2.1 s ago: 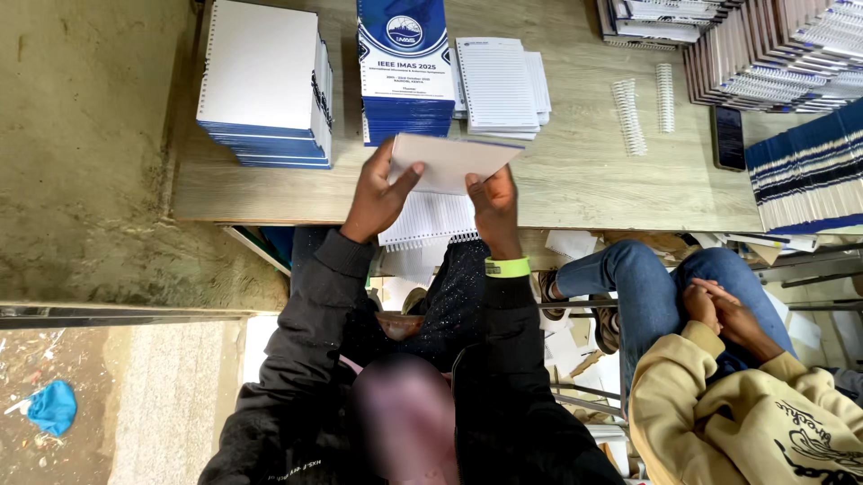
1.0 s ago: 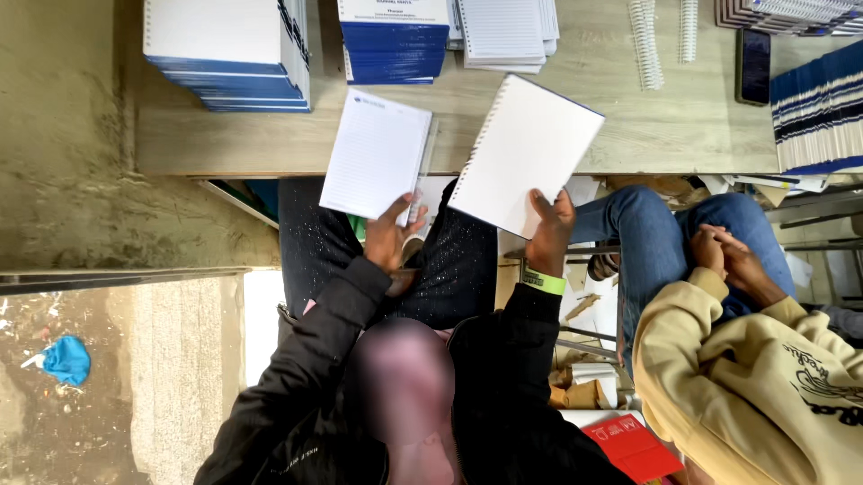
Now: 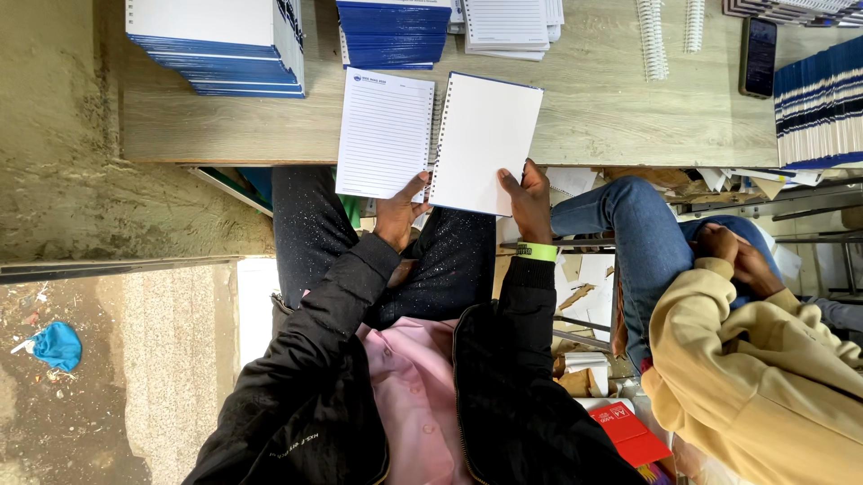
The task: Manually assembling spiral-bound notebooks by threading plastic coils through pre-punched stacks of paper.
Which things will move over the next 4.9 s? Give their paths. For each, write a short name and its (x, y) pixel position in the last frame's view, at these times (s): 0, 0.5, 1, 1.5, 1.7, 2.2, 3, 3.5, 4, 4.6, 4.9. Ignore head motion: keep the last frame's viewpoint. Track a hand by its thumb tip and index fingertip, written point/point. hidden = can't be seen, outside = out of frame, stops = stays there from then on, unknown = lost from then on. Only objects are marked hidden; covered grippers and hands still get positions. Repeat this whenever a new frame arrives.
lined page stack with coil: (386, 135) (387, 135) (427, 147) (450, 135) (413, 152) (419, 156) outside hidden hidden hidden hidden
stack of punched lined pages: (507, 20) (507, 20) (507, 20) (507, 20) (507, 20) (507, 20) (507, 20) outside outside (411, 155) (409, 175)
left hand: (428, 172)/(413, 170) (430, 176)/(414, 173) (440, 198)/(440, 180) (440, 209)/(427, 190) (406, 202)/(383, 187) (406, 204)/(386, 182) (408, 233)/(402, 230) (407, 235)/(402, 231) (405, 236)/(404, 232) (407, 165)/(410, 175) (403, 193)/(417, 168)
right hand: (500, 164)/(501, 158) (496, 169)/(495, 166) (479, 176)/(469, 152) (459, 194)/(424, 204) (452, 188)/(440, 181) (449, 189)/(449, 189) outside (491, 62)/(483, 8) outside (442, 240)/(434, 206) (470, 165)/(453, 158)

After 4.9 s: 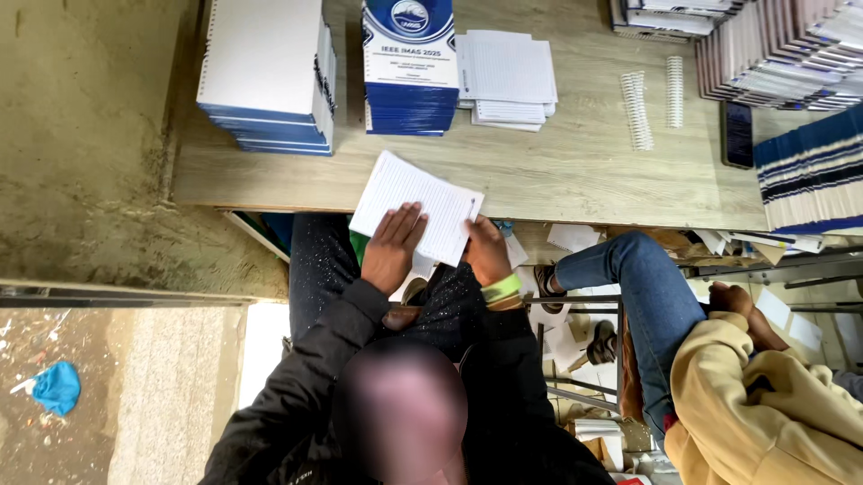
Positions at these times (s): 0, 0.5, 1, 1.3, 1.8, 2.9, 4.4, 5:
stack of punched lined pages: (417, 207) (428, 239) (449, 175) (446, 181) (421, 202) (421, 198) (436, 190) (438, 188)
white binding coil: (636, 110) (636, 110) (636, 110) (636, 110) (636, 110) (636, 110) (431, 232) (459, 225)
left hand: (413, 238)/(427, 216) (395, 223)/(399, 216) (412, 169)/(410, 163) (410, 186)/(403, 180) (385, 236)/(389, 234) (388, 236)/(391, 232) (409, 220)/(410, 217) (421, 235)/(417, 227)
right hand: (475, 215)/(459, 209) (472, 230)/(470, 209) (492, 179)/(489, 169) (483, 193)/(481, 178) (625, 100)/(659, 93) (607, 138)/(620, 128) (416, 230)/(431, 227) (427, 225)/(426, 234)

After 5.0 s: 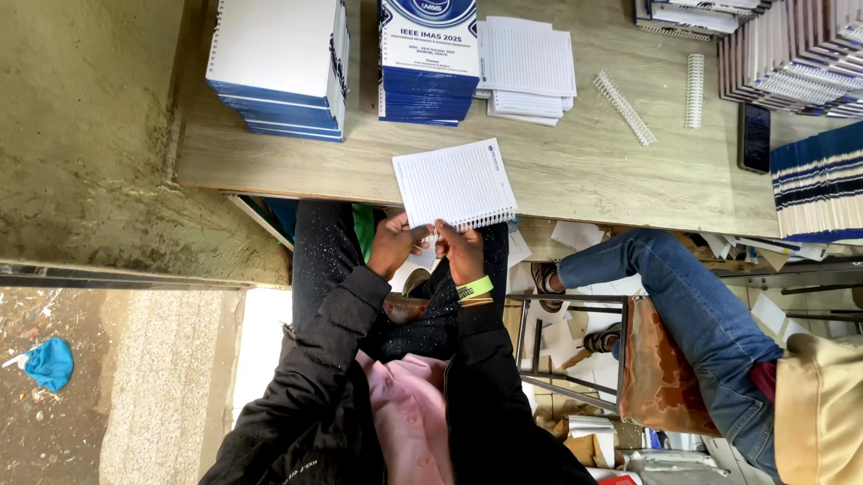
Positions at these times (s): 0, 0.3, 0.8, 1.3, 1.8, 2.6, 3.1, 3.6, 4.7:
stack of punched lined pages: (454, 185) (451, 183) (445, 182) (443, 182) (442, 185) (432, 192) (432, 192) (432, 192) (402, 196)
white binding coil: (472, 222) (465, 224) (453, 224) (451, 221) (447, 225) (439, 222) (439, 222) (439, 222) (443, 209)
white punched back cover: (271, 42) (271, 42) (271, 42) (271, 42) (271, 42) (282, 46) (401, 90) (471, 151) (551, 198)
blue printed front cover: (429, 32) (429, 32) (429, 32) (429, 32) (429, 32) (436, 58) (467, 75) (486, 114) hidden
left hand: (432, 231)/(429, 223) (426, 228)/(423, 228) (415, 221)/(416, 224) (415, 220)/(414, 227) (409, 210)/(409, 237) (293, 120)/(296, 85) (400, 151)/(412, 132) (438, 130)/(437, 115) (427, 248)/(428, 242)
right hand: (440, 221)/(437, 230) (463, 206)/(452, 220) (493, 211)/(483, 222) (500, 200)/(481, 229) (493, 205)/(468, 225) (450, 113)/(441, 82) (467, 130)/(455, 122) (497, 154)/(499, 133) (544, 229)/(568, 219)

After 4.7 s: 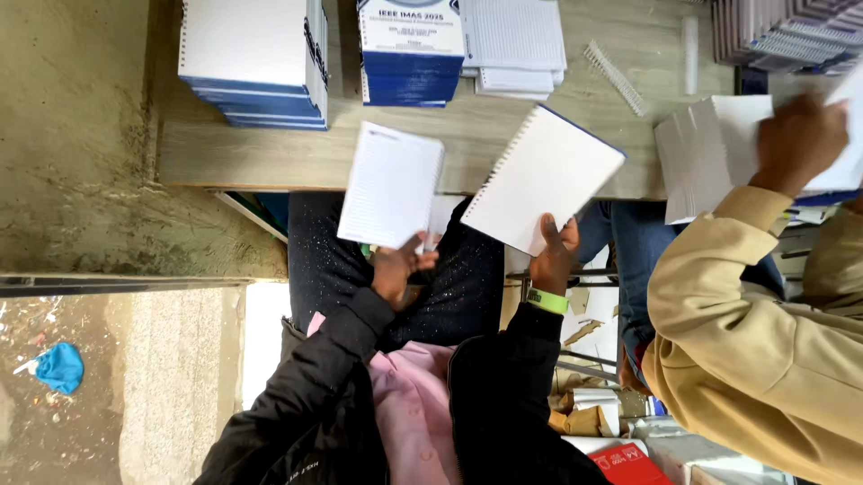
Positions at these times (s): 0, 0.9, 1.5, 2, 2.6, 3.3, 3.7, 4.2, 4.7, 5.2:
stack of punched lined pages: (391, 186) (382, 165) (466, 220) (433, 204) (625, 63) hidden hidden hidden hidden hidden
white binding coil: (434, 197) (428, 171) (468, 246) (436, 248) hidden hidden hidden hidden hidden hidden
white punched back cover: (543, 179) (473, 173) (493, 192) hidden hidden hidden hidden hidden hidden hidden
stack of punched lined pages: hidden hidden hidden hidden (511, 28) (511, 28) (512, 33) (600, 12) (426, 206) (458, 126)
left hand: (419, 237)/(421, 231) (424, 205)/(421, 211) (441, 273)/(465, 297) (403, 245)/(391, 224) (367, 155)/(367, 154) (371, 153)/(371, 153) (370, 155)/(370, 153) (390, 201)/(396, 208) (414, 218)/(410, 214) (429, 139)/(425, 116)
right hand: (538, 212)/(561, 201) (493, 190)/(494, 198) (500, 218)/(495, 199) (499, 240)/(478, 228) (569, 151)/(621, 101) (522, 58)/(522, 10) (501, 90)/(497, 56) (605, 59)/(588, 69) (464, 235)/(470, 216) (474, 140)/(473, 125)

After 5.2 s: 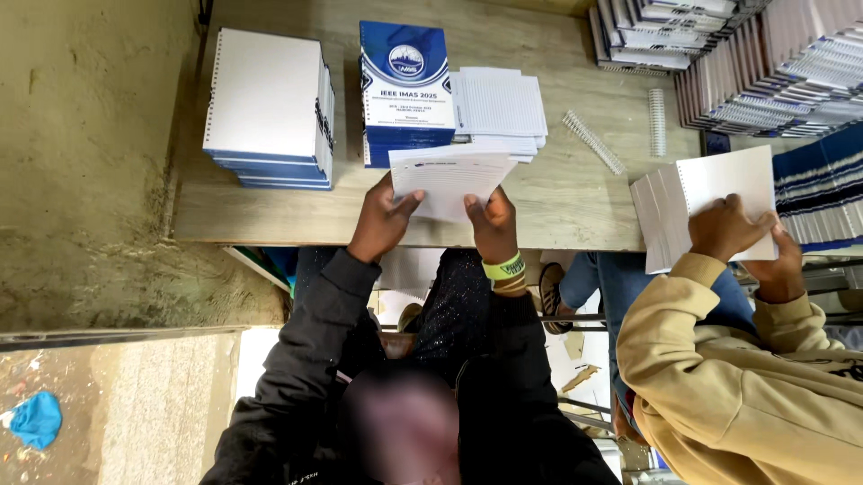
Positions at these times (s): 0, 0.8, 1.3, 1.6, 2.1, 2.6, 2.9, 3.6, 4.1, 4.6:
stack of punched lined pages: (450, 181) (448, 182) (426, 246) (424, 269) (449, 200) (449, 187) (444, 188) (413, 225) stops
white binding coil: (593, 143) (593, 143) (593, 143) (593, 143) (593, 143) (593, 143) (593, 143) (593, 143) (658, 76) (613, 147)
left hand: (425, 192)/(421, 171) (427, 192)/(418, 181) (417, 284)/(428, 261) (378, 245)/(381, 247) (431, 207)/(390, 150) (429, 189)/(425, 172) (424, 185)/(408, 177) (382, 256)/(387, 257) (382, 252)/(382, 259) (380, 260)/(386, 263)
right hand: (465, 193)/(464, 180) (459, 196)/(470, 174) (466, 260)/(466, 247) (466, 261)/(464, 242) (474, 201)/(500, 169) (473, 193)/(483, 172) (475, 200)/(477, 187) (573, 132)/(604, 112) (641, 106)/(646, 98) (581, 167)/(615, 158)

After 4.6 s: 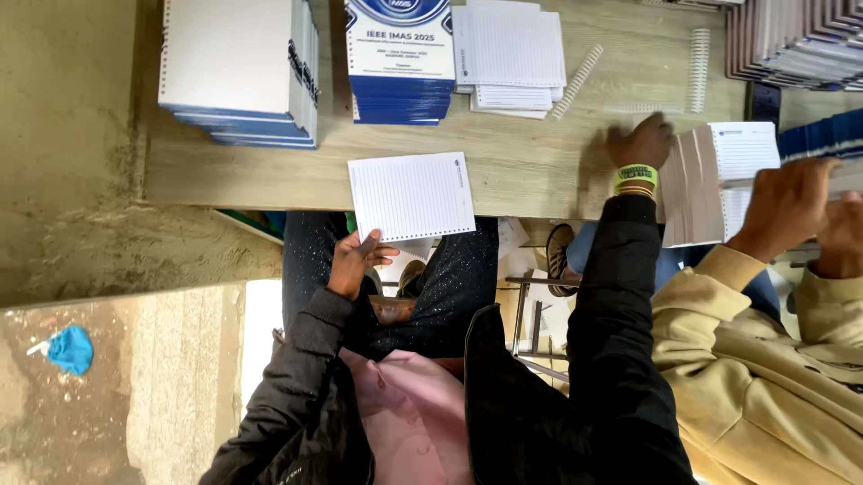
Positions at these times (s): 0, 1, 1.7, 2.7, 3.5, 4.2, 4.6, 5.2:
stack of punched lined pages: (411, 197) (431, 185) (430, 189) (430, 185) (420, 189) (419, 193) (419, 191) (408, 221)
white binding coil: (645, 109) (422, 233) (440, 229) (451, 225) (435, 230) (429, 233) (438, 228) (474, 227)
left hand: (377, 234)/(384, 236) (397, 214)/(398, 222) (399, 215)/(401, 221) (413, 234)/(412, 234) (395, 228)/(389, 232) (394, 225)/(392, 249) (393, 232)/(394, 233) (391, 251)/(361, 216)
right hand: (606, 132)/(645, 122) (420, 237)/(418, 245) (413, 231)/(415, 244) (420, 222)/(423, 235) (485, 218)/(476, 222) (465, 217)/(459, 232) (440, 236)/(442, 261) (459, 233)/(456, 217)

